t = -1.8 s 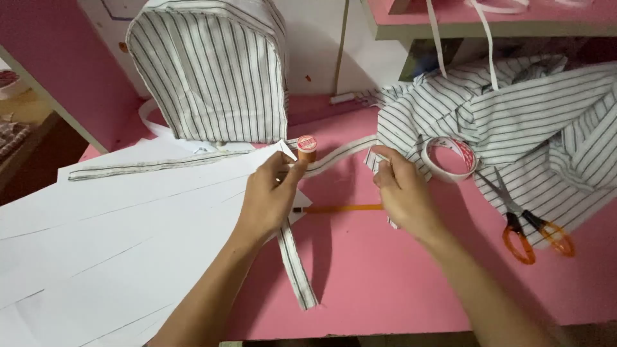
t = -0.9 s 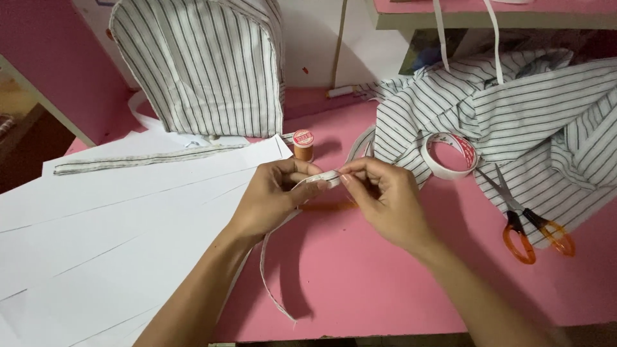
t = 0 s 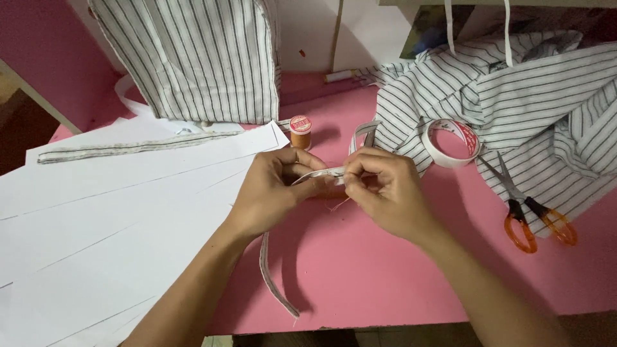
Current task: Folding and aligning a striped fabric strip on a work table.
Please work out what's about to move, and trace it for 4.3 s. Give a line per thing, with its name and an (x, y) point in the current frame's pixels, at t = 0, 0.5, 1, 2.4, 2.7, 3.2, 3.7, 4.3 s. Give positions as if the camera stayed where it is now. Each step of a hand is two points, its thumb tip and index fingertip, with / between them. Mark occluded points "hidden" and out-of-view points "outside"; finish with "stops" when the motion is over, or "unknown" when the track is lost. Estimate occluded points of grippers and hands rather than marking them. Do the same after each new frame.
striped fabric strip: (326, 173) (328, 173) (335, 162) (323, 155) (324, 156) (329, 157) (336, 160) (332, 152)
sewing needle with thread: (341, 174) hidden hidden (331, 164) (331, 164) (331, 164) hidden hidden
left hand: (337, 184)/(332, 172) (330, 177)/(336, 180) (317, 168)/(328, 175) (323, 163)/(321, 154) (326, 165)/(325, 156) (317, 170)/(324, 165) (319, 170)/(325, 183) (319, 172)/(323, 174)
right hand: (348, 178)/(351, 193) (345, 170)/(346, 182) (343, 159)/(339, 168) (342, 174)/(327, 169) (342, 174)/(326, 170) (343, 173)/(325, 169) (341, 167)/(328, 179) (339, 165)/(323, 176)

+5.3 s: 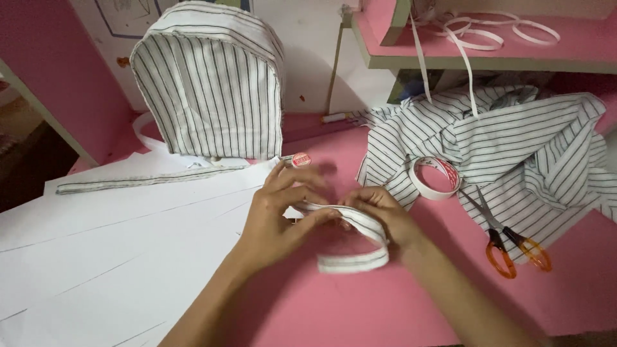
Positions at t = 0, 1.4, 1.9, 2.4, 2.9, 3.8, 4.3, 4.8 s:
striped fabric strip: (337, 211) (315, 198) (278, 164) (253, 147) (333, 180) (244, 156) (288, 177) (283, 190)
left hand: (335, 213)/(332, 208) (326, 199)/(329, 199) (271, 174)/(272, 171) (246, 157)/(241, 160) (317, 197)/(317, 197) (242, 165)/(242, 152) (325, 200)/(315, 161) (305, 222)/(277, 169)
right hand: (350, 205)/(347, 204) (336, 192)/(334, 192) (393, 159)/(396, 160) (427, 153)/(440, 151) (336, 193)/(331, 190) (464, 142)/(467, 147) (351, 182)/(353, 184) (450, 144)/(455, 148)

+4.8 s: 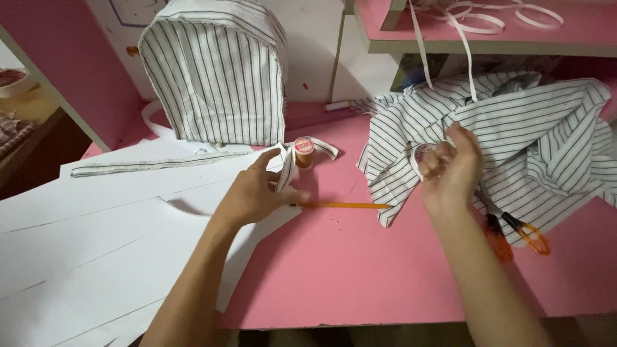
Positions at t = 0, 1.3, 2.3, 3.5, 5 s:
striped fabric strip: (286, 173) (324, 183) (314, 177) (315, 179) (320, 173)
left hand: (307, 204)/(281, 154) (313, 195)/(314, 192) (315, 189)/(316, 180) (314, 190)/(316, 182) (314, 183)/(318, 177)
right hand: (450, 129)/(455, 134) (346, 178)/(346, 176) (337, 185)/(325, 182) stops

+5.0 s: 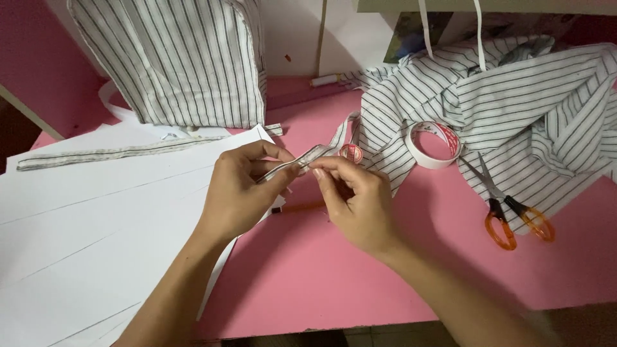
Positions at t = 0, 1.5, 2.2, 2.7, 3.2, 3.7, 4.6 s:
striped fabric strip: (302, 161) (307, 161) (324, 145) (246, 108) (189, 83) (277, 132) (302, 170)
sewing needle with thread: (308, 167) (310, 165) (309, 157) (327, 159) (398, 103) (383, 124) hidden
left hand: (296, 173)/(300, 166) (295, 173)/(300, 168) (294, 161)/(301, 161) (211, 120)/(220, 116) (165, 106)/(163, 102) (250, 135)/(262, 144) (283, 177)/(284, 169)
right hand: (321, 171)/(308, 171) (326, 172)/(314, 173) (318, 168)/(312, 174) (328, 163)/(331, 163) (398, 108)/(379, 123) (395, 134)/(383, 123) (421, 112)/(423, 118)

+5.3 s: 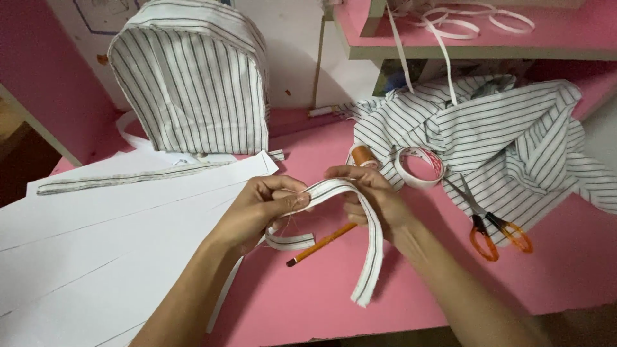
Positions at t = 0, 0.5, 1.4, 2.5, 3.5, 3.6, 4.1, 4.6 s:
striped fabric strip: (320, 191) (318, 193) (279, 165) (309, 191) (268, 160) (265, 163) (289, 180) (298, 181)
sewing needle with thread: hidden hidden hidden hidden (340, 161) (351, 150) (318, 184) (306, 192)
left hand: (306, 201)/(311, 195) (305, 204)/(309, 196) (273, 173)/(273, 166) (298, 204)/(300, 192) (272, 162)/(274, 161) (272, 163)/(274, 165) (294, 181)/(298, 178) (299, 185)/(301, 182)
right hand: (343, 181)/(325, 176) (357, 170)/(352, 162) (417, 144)/(419, 130) (346, 161)/(343, 162) (333, 185)/(343, 160) (355, 169)/(361, 149) (324, 193)/(314, 190) (321, 201)/(308, 196)

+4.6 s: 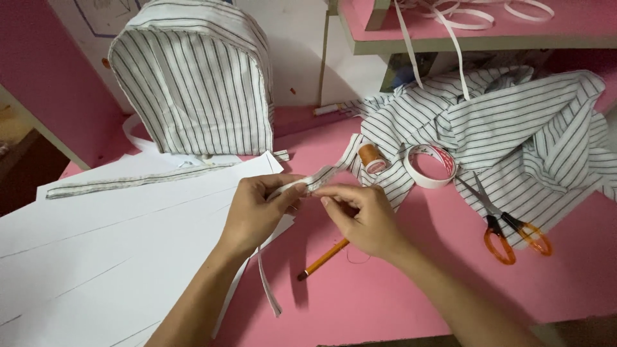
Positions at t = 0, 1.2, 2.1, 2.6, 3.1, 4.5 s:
striped fabric strip: (304, 183) (308, 189) (320, 181) (322, 186) (325, 189) (311, 199)
left hand: (305, 187)/(307, 184) (307, 192)/(312, 188) (322, 186)/(309, 170) (320, 196)/(314, 183) (319, 197)/(310, 199) (320, 198)/(330, 200)
right hand: (328, 204)/(314, 198) (326, 204)/(312, 199) (332, 185)/(325, 194) (328, 192)/(331, 193) (333, 195)/(339, 192) (329, 193)/(326, 195)

